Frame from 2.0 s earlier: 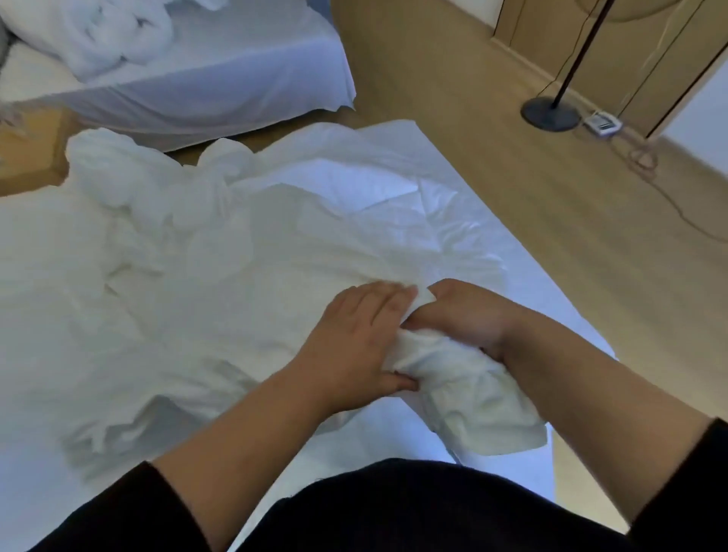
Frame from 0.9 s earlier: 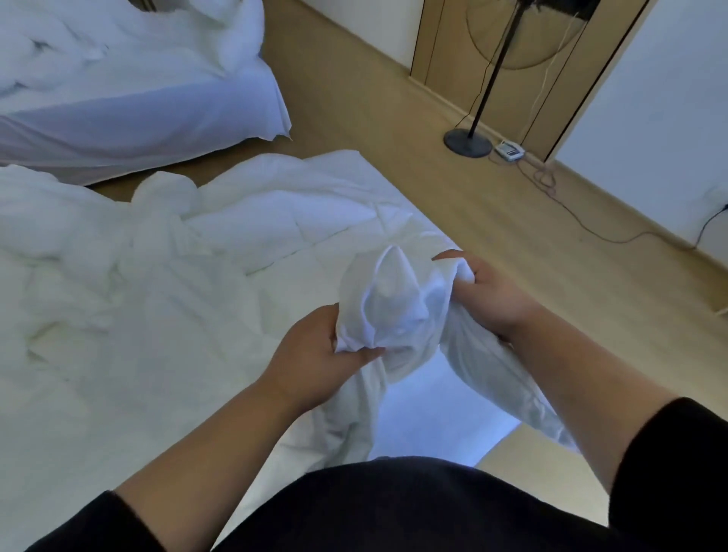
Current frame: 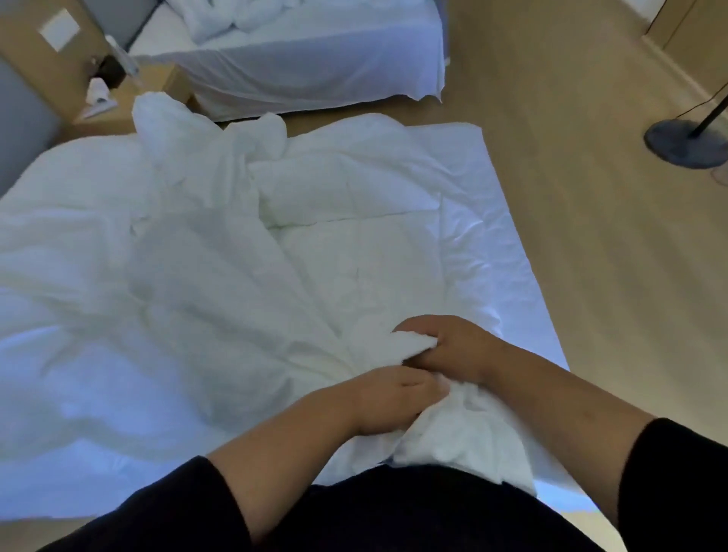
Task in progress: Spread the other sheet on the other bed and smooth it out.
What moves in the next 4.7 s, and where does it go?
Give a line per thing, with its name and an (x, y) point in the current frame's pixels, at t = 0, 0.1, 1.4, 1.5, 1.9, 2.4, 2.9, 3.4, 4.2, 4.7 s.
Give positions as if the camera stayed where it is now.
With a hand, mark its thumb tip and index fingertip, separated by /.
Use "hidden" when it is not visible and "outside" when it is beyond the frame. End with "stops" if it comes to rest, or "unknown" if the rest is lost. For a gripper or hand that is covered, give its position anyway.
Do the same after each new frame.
white duvet cover sheet: (193, 296) (193, 302) (245, 264) (250, 263) (204, 275) (219, 289) (202, 295) (219, 363) (176, 365) (171, 392)
white quilted duvet: (364, 250) (361, 254) (420, 249) (424, 249) (383, 255) (374, 263) (372, 271) (411, 259) (377, 289) (357, 314)
left hand: (444, 386)/(431, 417) (402, 414)/(390, 430) (420, 388)/(431, 360) (372, 358)/(379, 333) (237, 371)/(230, 358) (327, 399)/(314, 389) (332, 412)/(324, 419) (389, 441)/(383, 451) outside (280, 518)/(257, 522)
right hand: (405, 362)/(392, 344) (405, 393)/(386, 363) unknown

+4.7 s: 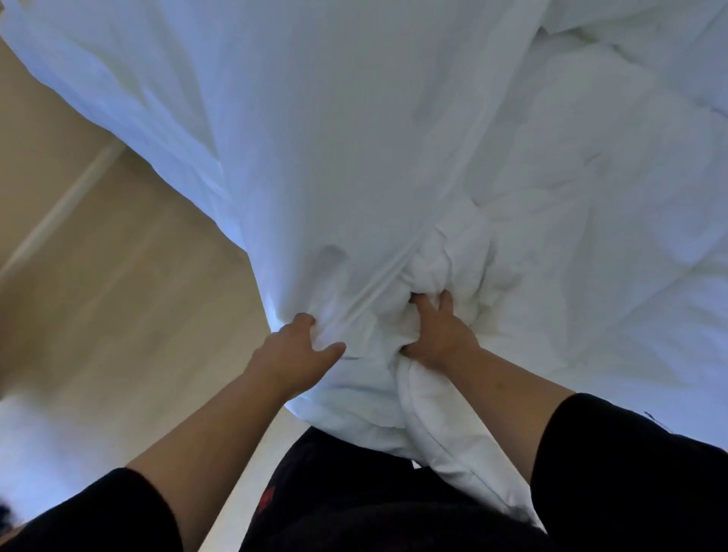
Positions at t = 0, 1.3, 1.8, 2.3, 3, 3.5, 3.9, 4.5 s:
white duvet cover sheet: (307, 137) (260, 123) (273, 138) (284, 117) (290, 81) outside outside outside
white quilted duvet: (569, 216) (591, 144) (578, 180) (566, 162) (614, 182) (681, 114) (626, 146) (687, 143)
left hand: (335, 347)/(311, 326) (388, 390)/(381, 353) (364, 387)/(372, 369) (288, 316)/(331, 330) (404, 316)/(421, 326) (515, 427)/(498, 401) (339, 321)/(364, 350) (494, 263)/(545, 198)
right hand: (397, 345)/(410, 297) (493, 177)/(476, 136) (374, 286)/(362, 287) (326, 267)/(323, 260) (441, 326)/(451, 283) (428, 92)/(412, 14) (368, 347)/(363, 356) (430, 367)/(461, 405)

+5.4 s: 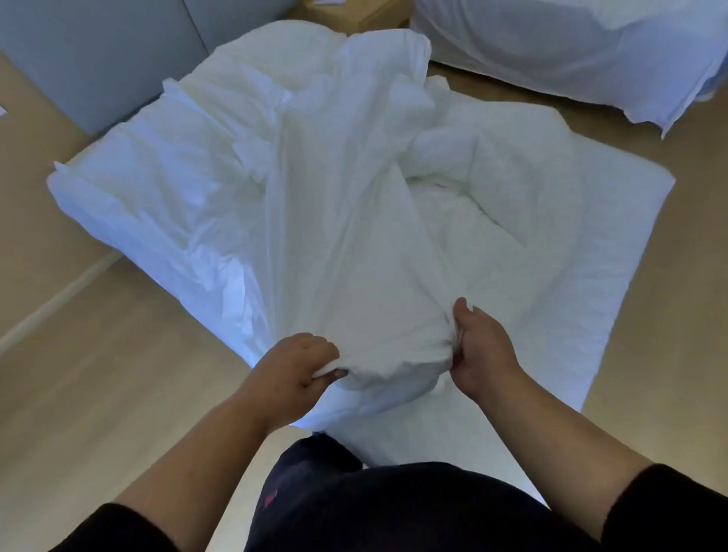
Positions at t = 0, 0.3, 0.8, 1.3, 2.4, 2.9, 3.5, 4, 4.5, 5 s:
white duvet cover sheet: (296, 205) (334, 221) (334, 243) (287, 207) (328, 216) (341, 215) (285, 202) (311, 199) stops
white quilted duvet: (478, 222) (503, 216) (505, 224) (502, 200) stops
left hand: (344, 368)/(327, 373) (453, 443)/(460, 429) (347, 460)/(351, 461) (290, 344)/(281, 345) (295, 273)/(296, 295) (275, 241)/(278, 238) (137, 253)/(127, 259) (258, 326)/(262, 322) (427, 400)/(428, 389) (629, 530)/(620, 512)
right hand: (450, 300)/(434, 303) (558, 369)/(548, 385) (563, 376)/(586, 372) (320, 339)/(322, 314) (467, 275)/(460, 282) (436, 273)/(428, 282) (363, 258)/(372, 264) (382, 340)/(396, 331) outside outside

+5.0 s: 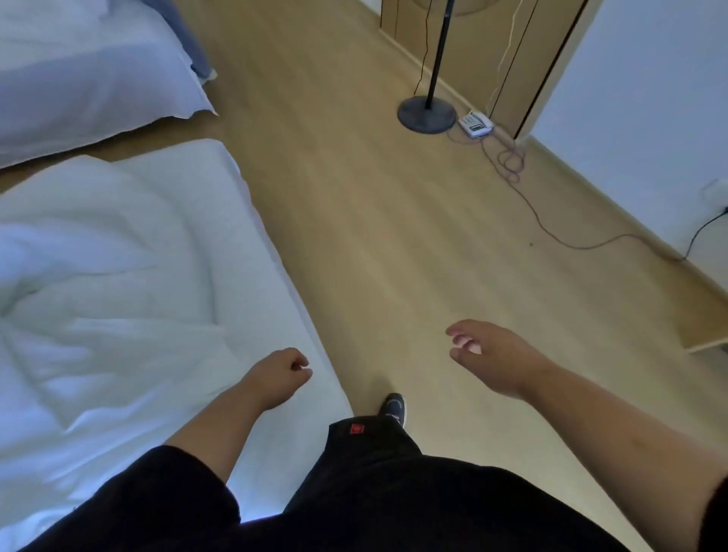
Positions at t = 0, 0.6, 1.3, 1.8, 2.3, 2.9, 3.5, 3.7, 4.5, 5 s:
white duvet cover sheet: (68, 410) (68, 410) (68, 410) (68, 410) outside outside outside outside outside outside
left hand: (308, 367)/(305, 362) (317, 232)/(317, 234) (234, 237)/(234, 233) (206, 301)/(176, 319) (212, 389)/(177, 407) (106, 182)/(85, 204) (186, 342)/(170, 360) (191, 340)/(165, 364) (30, 271)/(32, 273) (4, 126)/(8, 127)
right hand: (453, 351)/(445, 337) (440, 217)/(435, 217) (289, 133)/(286, 139) (209, 206)/(201, 214) (188, 255)/(166, 264) (127, 256)/(80, 274) (156, 243)/(136, 267) (149, 244)/(130, 261) (49, 209)/(50, 215) unknown

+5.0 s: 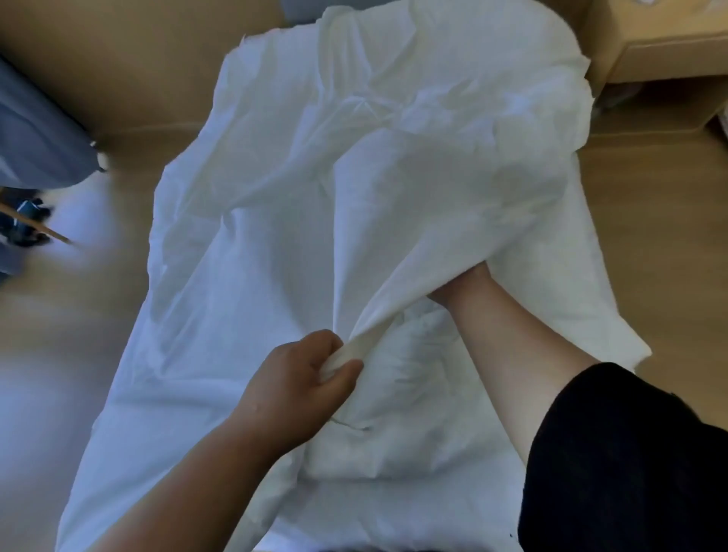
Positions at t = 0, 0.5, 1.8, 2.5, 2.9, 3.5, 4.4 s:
white duvet cover sheet: (353, 193) (414, 178) (382, 315) (300, 343) outside (497, 361) (432, 212)
white quilted duvet: (415, 387) (415, 387) (415, 387) outside outside outside (356, 404)
left hand: (354, 362)/(338, 371) (351, 318)/(313, 331) (392, 481)/(381, 417) (268, 472)/(280, 443) (99, 528)/(105, 459) (588, 495)/(578, 433) (222, 410)/(225, 388)

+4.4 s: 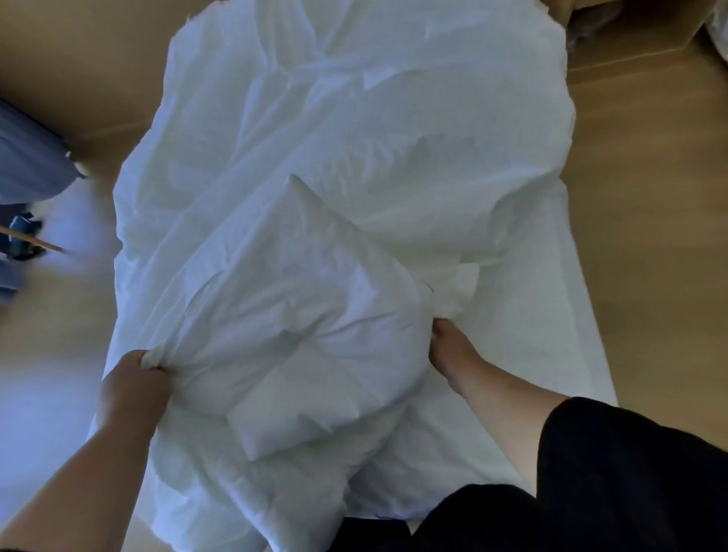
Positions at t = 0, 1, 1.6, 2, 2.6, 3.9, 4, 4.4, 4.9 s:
white duvet cover sheet: (330, 171) (114, 177) (241, 146) (324, 154) (328, 168) (167, 238) (120, 251) (199, 270) (123, 323)
white quilted duvet: (307, 370) (286, 363) (318, 340) (336, 340) (330, 322) (205, 374) (172, 396) (213, 418) (133, 463)
left hand: (155, 385)/(162, 365) (252, 289)/(250, 251) (259, 273)/(243, 258) (305, 293)/(275, 276) (402, 438)/(393, 437) (235, 467)/(235, 482) (244, 461)/(237, 482) (323, 460)/(312, 475) outside
right hand: (418, 335)/(410, 334) (591, 383)/(535, 414) (460, 283)/(503, 249) (404, 311)/(419, 302) (441, 317)/(444, 333) (397, 227)/(425, 188) (315, 360)/(341, 261) (316, 480)/(307, 473) (398, 349)/(382, 371)

